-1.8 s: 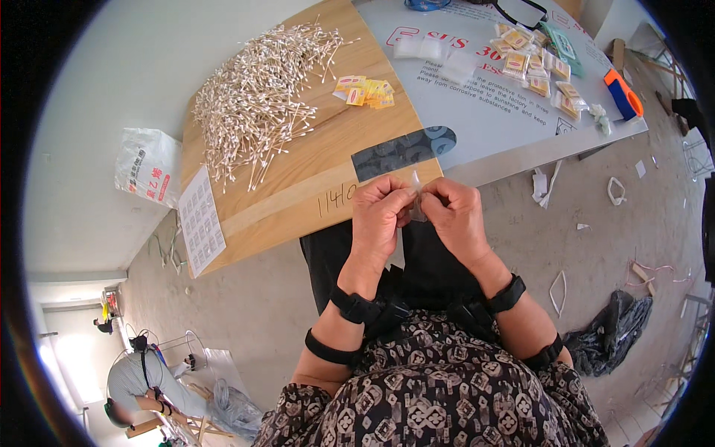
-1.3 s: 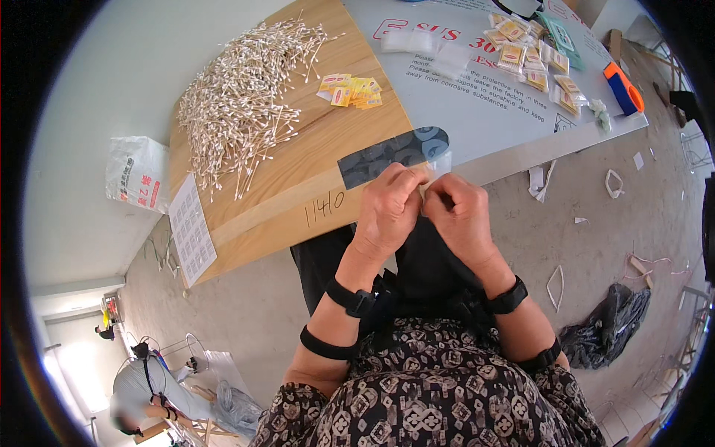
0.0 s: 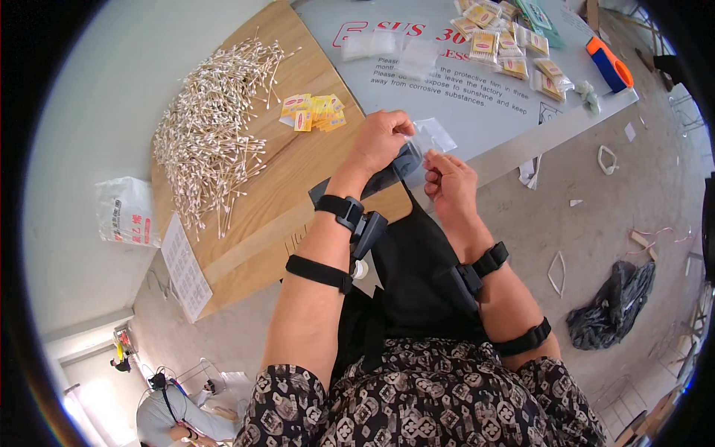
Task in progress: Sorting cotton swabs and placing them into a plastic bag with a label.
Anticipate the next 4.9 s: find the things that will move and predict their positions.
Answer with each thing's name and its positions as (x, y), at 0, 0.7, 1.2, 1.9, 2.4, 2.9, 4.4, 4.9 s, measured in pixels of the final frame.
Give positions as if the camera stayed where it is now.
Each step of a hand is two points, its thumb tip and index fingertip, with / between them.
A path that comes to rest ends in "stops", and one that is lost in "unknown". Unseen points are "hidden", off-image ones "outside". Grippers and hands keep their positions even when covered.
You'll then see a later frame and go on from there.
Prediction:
small clear plastic bag: (429, 141) (416, 150) (409, 155) (399, 160) stops
bunch of cotton swabs: hidden hidden hidden hidden (269, 187) (274, 204) (301, 194) (316, 203)
left hand: (404, 137)/(407, 132) (386, 144)/(385, 144) (374, 154)/(366, 147) (265, 183)/(244, 172) (294, 204)/(271, 185) (273, 232)/(258, 214) (291, 203)/(287, 201) (303, 210)/(297, 210)
right hand: (431, 150)/(431, 157) (394, 181)/(398, 187) (390, 188)/(405, 195) (388, 216)/(393, 216) (317, 195)/(317, 187) (290, 213)/(293, 194) (312, 184)/(315, 178) (318, 166)/(322, 165)

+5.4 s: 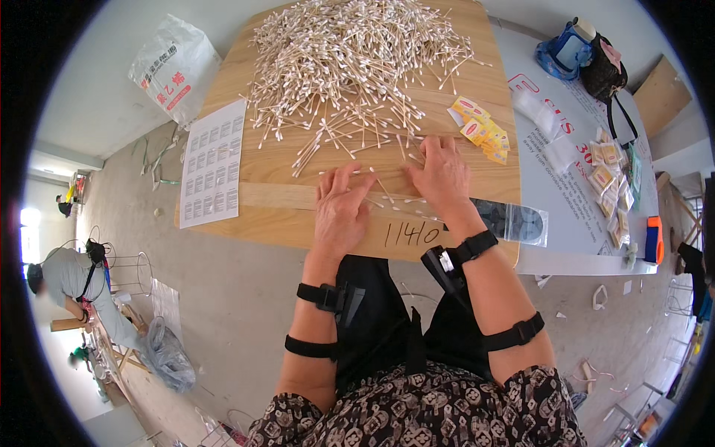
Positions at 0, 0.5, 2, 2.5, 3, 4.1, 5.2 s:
bunch of cotton swabs: (402, 203) (420, 202) (420, 194) (434, 196) (430, 199) (433, 200) (434, 205)
left hand: (357, 204)/(370, 179) (394, 199)/(392, 197) (388, 137)/(399, 116) (425, 194)/(427, 164) (437, 200)/(410, 161) (421, 203)/(417, 201) (429, 197)/(434, 178)
right hand: (411, 162)/(428, 152) (437, 180)/(440, 177) (436, 161)/(442, 158) (451, 176)/(449, 166) (491, 195)/(488, 179) (459, 220)/(464, 211) (450, 229)/(456, 219)

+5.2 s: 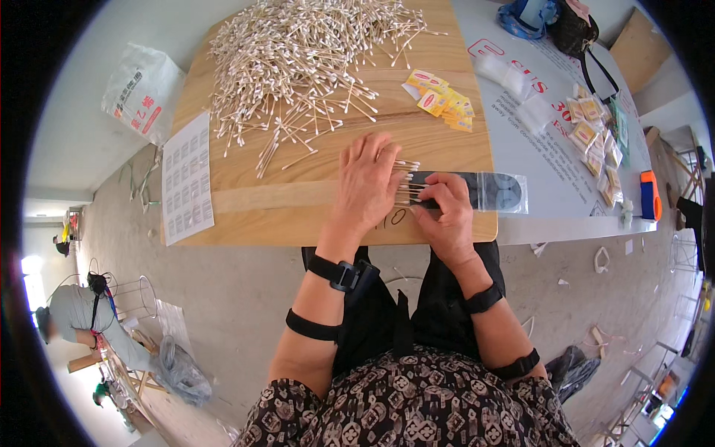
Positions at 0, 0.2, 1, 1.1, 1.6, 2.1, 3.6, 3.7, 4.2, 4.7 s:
bunch of cotton swabs: (402, 184) (405, 189) (412, 191) (414, 189) (417, 190) (418, 190) (468, 190) (469, 190) (477, 190) (483, 190)
left hand: (397, 177)/(398, 156) (416, 210)/(400, 165) (387, 168)/(380, 147) (423, 196)/(398, 149) (427, 225)/(410, 173) (426, 224)/(407, 174) (483, 226)/(463, 176) (484, 226)/(464, 176) (470, 189)/(441, 152) (456, 170)/(445, 145)
right hand: (422, 206)/(427, 195) (440, 188)/(446, 177) (462, 169)/(446, 153) (468, 170)/(457, 153) (434, 205)/(430, 180) (433, 209)/(427, 189) (485, 193)/(489, 196) (484, 191)/(490, 195) (540, 189)/(534, 194) (503, 175)/(496, 180)

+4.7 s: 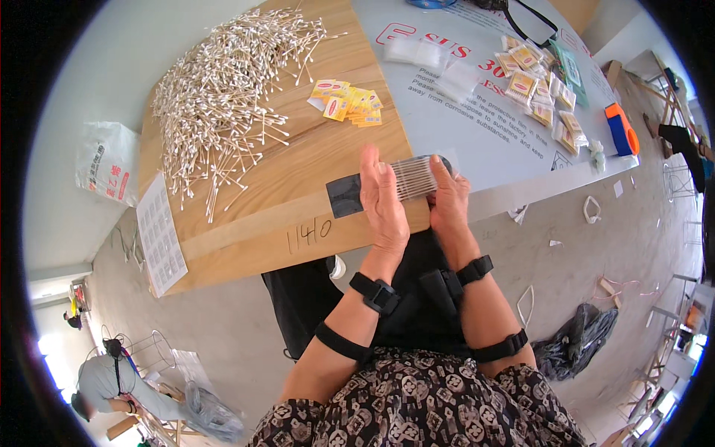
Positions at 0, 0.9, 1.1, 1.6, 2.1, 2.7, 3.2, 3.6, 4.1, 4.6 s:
yellow paper label: (336, 108) (334, 108) (337, 110) (377, 173) (391, 182) (407, 180) (411, 178) stops
left hand: (371, 168)/(363, 145) (340, 112)/(320, 103) (340, 118)/(327, 126) (379, 176)/(381, 194) (385, 185)/(381, 202) (396, 178)/(388, 194) (404, 178)/(394, 193) (404, 197)/(393, 182) (410, 218)/(401, 175) (254, 200)/(229, 191)
right hand: (434, 156)/(428, 163) (439, 159)/(428, 166) (440, 158)/(429, 165) (435, 157)/(426, 164) (436, 157)/(428, 167) (434, 158)/(427, 166) (437, 157)/(429, 165) (436, 159)/(428, 166) (441, 157)/(434, 161) (474, 176)/(476, 165)

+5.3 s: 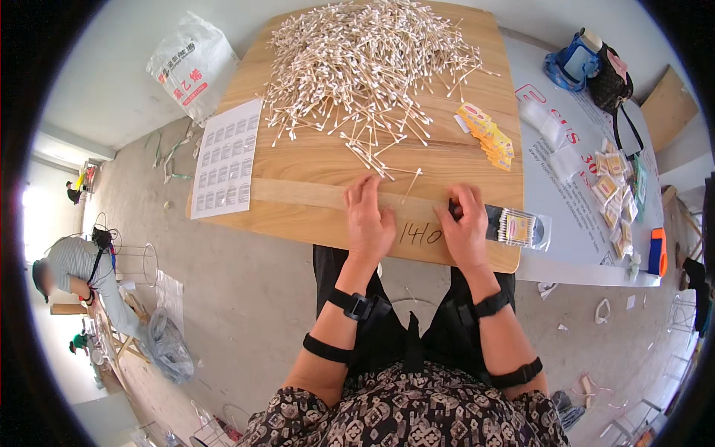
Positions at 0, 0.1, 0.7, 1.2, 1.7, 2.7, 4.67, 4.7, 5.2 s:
bunch of cotton swabs: hidden hidden (413, 222) (414, 224) (421, 219) (424, 211) (418, 190) stops
left hand: (382, 208)/(380, 177) (372, 204)/(373, 174) (378, 172)/(376, 153) (392, 147)/(390, 135) (427, 174)/(427, 168) (411, 215)/(410, 181) (380, 156)/(382, 149) (379, 157)/(382, 149) (375, 162)/(382, 153)
right hand: (439, 207)/(447, 191) (430, 192)/(437, 170) (432, 223)/(439, 220) (432, 224)/(440, 221) (450, 218)/(452, 203) (450, 213)/(450, 194) (416, 168)/(418, 162) (418, 170)/(419, 164) (437, 172)/(426, 159)

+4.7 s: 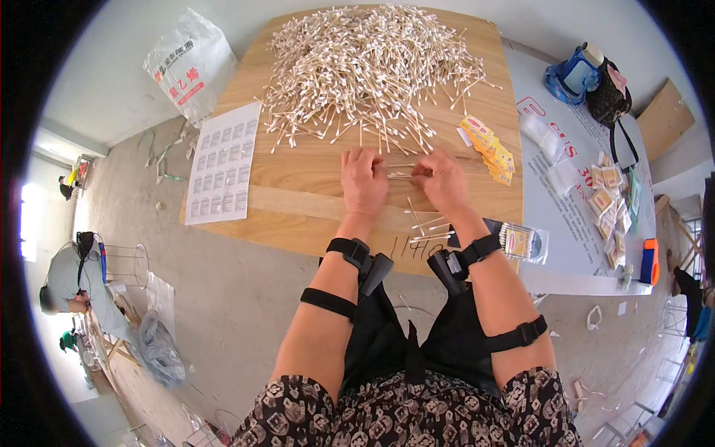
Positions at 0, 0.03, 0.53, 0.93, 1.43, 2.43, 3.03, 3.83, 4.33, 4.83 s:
bunch of cotton swabs: (416, 201) (416, 201) (418, 203) (420, 207) (409, 203) (417, 204) (426, 197) (422, 203) (425, 206) (437, 207)
left hand: (378, 166)/(380, 160) (378, 168)/(381, 160) (373, 173)/(380, 164) (403, 184)/(404, 180) (372, 152)/(371, 145) (376, 142)/(377, 136) (444, 213)/(426, 170) (402, 215)/(412, 201) (411, 215)/(413, 190) (439, 226)/(429, 185)
right hand: (415, 180)/(416, 174) (416, 182)/(417, 176) (436, 184)/(425, 171) (432, 181)/(428, 169) (403, 153)/(410, 146) (427, 172)/(429, 171) (472, 207)/(473, 199) (443, 241)/(449, 232) (446, 241)/(452, 230) (483, 210)/(482, 194)

